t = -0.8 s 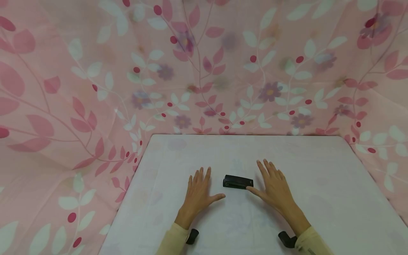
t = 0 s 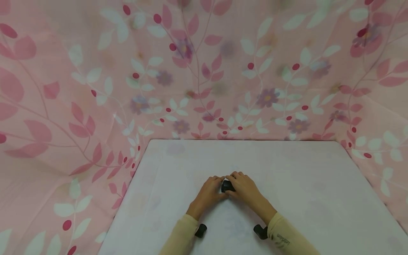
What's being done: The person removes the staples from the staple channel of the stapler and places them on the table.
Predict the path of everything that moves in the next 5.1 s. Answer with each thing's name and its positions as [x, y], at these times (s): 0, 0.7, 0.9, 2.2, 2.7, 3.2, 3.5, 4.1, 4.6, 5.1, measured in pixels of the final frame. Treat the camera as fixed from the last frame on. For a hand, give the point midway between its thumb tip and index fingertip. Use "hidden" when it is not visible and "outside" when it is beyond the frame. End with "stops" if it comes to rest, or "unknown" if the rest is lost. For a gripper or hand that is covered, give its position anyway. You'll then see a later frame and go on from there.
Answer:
black stapler: [231, 186] [228, 185] [228, 185] [239, 188] [247, 189] stops
right hand: [225, 186] [225, 187] [225, 186] [244, 180] [269, 185] [276, 190] [276, 190] [262, 181] [237, 187] [229, 191]

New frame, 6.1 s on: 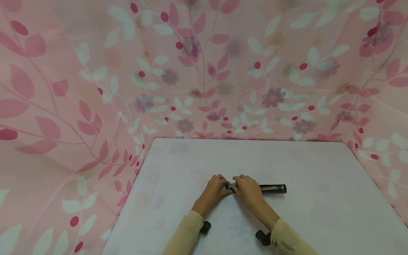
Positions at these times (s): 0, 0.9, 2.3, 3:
silver strip of staples: [233, 186] [231, 185] [236, 186] [248, 205]
right hand: [233, 185] [233, 187] [238, 188] [250, 206]

